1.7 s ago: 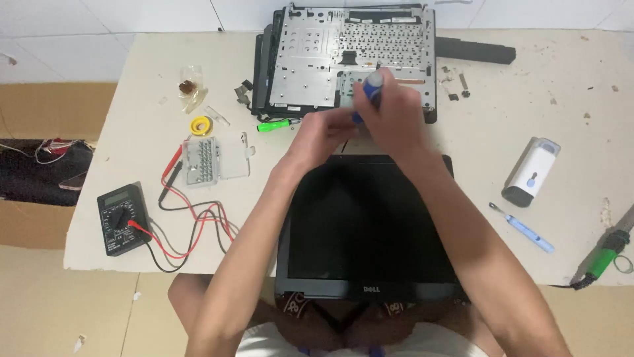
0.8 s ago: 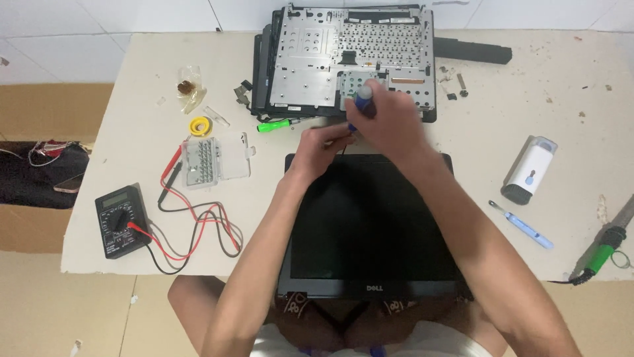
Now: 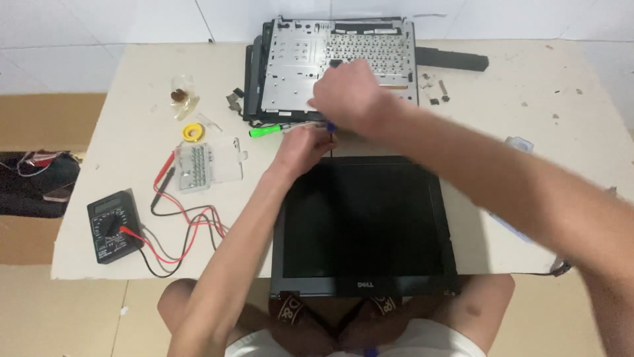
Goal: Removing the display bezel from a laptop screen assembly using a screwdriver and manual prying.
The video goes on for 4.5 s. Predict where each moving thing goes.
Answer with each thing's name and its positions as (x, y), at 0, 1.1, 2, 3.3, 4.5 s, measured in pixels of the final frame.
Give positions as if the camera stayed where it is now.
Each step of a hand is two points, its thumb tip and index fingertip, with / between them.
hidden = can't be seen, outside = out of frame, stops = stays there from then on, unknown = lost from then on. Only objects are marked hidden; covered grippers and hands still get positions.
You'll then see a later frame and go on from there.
blue-handled screwdriver: (331, 125) hidden (331, 128) (332, 138) (331, 136)
left hand: (329, 147)/(331, 142) (316, 150)/(308, 152) (329, 140)/(323, 143) (334, 157)/(328, 151) (335, 156)/(334, 153)
right hand: (317, 103)/(347, 106) (324, 129)/(320, 121) (314, 101)/(324, 103) (324, 115)/(330, 106) (325, 124)/(341, 112)

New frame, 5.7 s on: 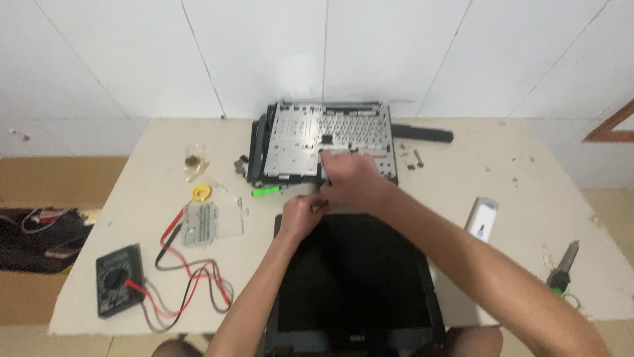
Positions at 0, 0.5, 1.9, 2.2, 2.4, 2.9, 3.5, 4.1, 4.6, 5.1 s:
blue-handled screwdriver: (327, 190) (333, 186) hidden hidden hidden hidden (394, 220) (392, 169) (390, 171) (380, 175)
left hand: (326, 209)/(323, 203) (327, 219)/(325, 207) (278, 191)/(281, 192) (242, 204)/(238, 204) (228, 224)/(228, 225) (233, 215)/(236, 209) (243, 237)/(240, 225) (384, 196)/(384, 176) (380, 190)/(386, 183) (373, 192)/(381, 183)
right hand: (315, 175)/(331, 167) (328, 167)/(342, 162) unknown

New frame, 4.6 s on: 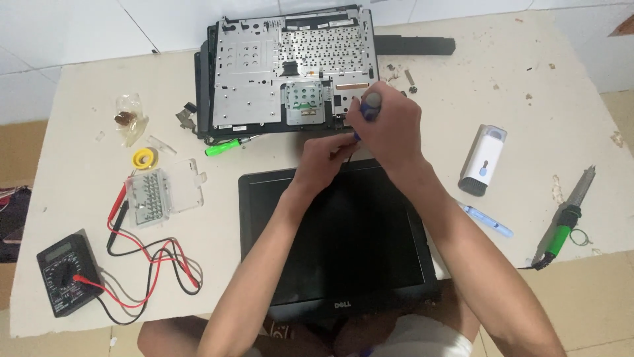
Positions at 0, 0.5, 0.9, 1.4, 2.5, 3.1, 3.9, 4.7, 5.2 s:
blue-handled screwdriver: (364, 121) (350, 129) (355, 137) (354, 138) (354, 140) (351, 140) (346, 136) (354, 140) (353, 138)
left hand: (354, 144)/(362, 134) (346, 147)/(355, 135) (355, 154)/(353, 149) (356, 151)/(345, 150) (353, 155)/(351, 153) (352, 154)/(347, 154) (355, 154)/(351, 150) stops
right hand: (356, 100)/(367, 110) (331, 97)/(361, 112) (350, 125)/(354, 118) (336, 116)/(365, 113) (344, 116)/(359, 111) (342, 123)/(352, 110) (339, 131)/(352, 109) (342, 128)/(350, 113) (339, 119)/(366, 106)

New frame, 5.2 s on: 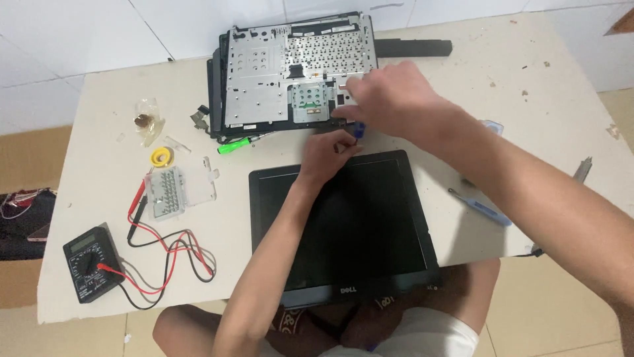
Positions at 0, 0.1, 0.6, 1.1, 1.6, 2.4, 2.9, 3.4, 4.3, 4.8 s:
blue-handled screwdriver: (359, 129) (358, 128) (358, 127) (358, 133) (358, 131) (356, 126) (311, 239) (324, 251) (458, 230) (394, 281)
left hand: (358, 146)/(353, 140) (360, 147)/(353, 141) (360, 144)/(354, 142) (362, 148)/(351, 144) (358, 147)/(351, 142) (349, 149)/(347, 139) (191, 252)/(225, 221) (223, 244)/(241, 235) (170, 198)/(171, 179) (343, 309)/(337, 288)
right hand: (345, 110)/(371, 98) (347, 113)/(361, 101) (344, 116)/(365, 98) (344, 121)/(358, 99) (348, 106)/(365, 98) (348, 101)/(363, 89) (349, 249)/(342, 239) (357, 255)/(355, 250) (491, 243)/(487, 232) (443, 261)/(422, 268)

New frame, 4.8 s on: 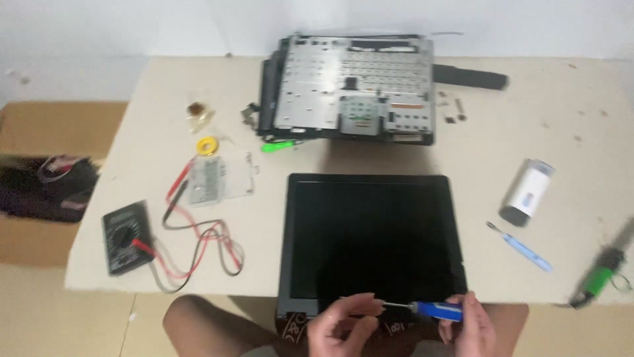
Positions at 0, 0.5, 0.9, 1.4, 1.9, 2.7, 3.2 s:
blue-handled screwdriver: (421, 308) (527, 306) (500, 321) (478, 311) outside (547, 320) (557, 330)
black Dell laptop screen assembly: (371, 245) (370, 240) (369, 237) (370, 241) (363, 232) (362, 234) (357, 224)
left hand: (373, 324)/(371, 301) (299, 262)/(283, 245) (292, 287)/(274, 277) (321, 303)/(278, 278) (378, 323)/(372, 292) (399, 316)/(402, 302) (397, 310)/(397, 300)
right hand: (476, 297)/(452, 301) (503, 297)/(501, 294) (474, 309)/(477, 331) (440, 310)/(476, 300) outside (588, 297)/(581, 307) (617, 325)/(607, 329)

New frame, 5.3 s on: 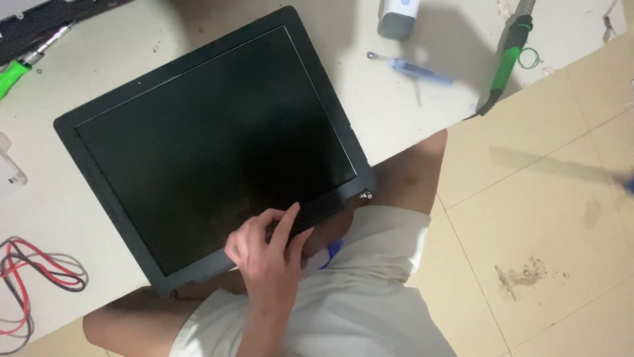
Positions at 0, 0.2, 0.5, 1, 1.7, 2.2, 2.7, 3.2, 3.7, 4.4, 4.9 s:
blue-handled screwdriver: hidden (560, 213) (429, 211) (448, 260) (408, 204) (420, 163) (416, 152) (416, 159) (420, 172) (406, 187) (355, 122)
black Dell laptop screen assembly: (217, 152) (221, 155) (218, 156) (223, 166) (185, 128) (185, 128) (183, 130) (182, 136) (195, 128) (189, 144) (206, 139)
left hand: (305, 231)/(294, 207) (305, 233)/(297, 208) (305, 240)/(294, 215) (177, 274)/(136, 273) (155, 217)/(90, 234) (106, 198)/(88, 215) (96, 202)/(84, 211) (87, 230)/(101, 241) (166, 218)/(84, 237) (162, 227)/(77, 238) (143, 206)/(101, 220)

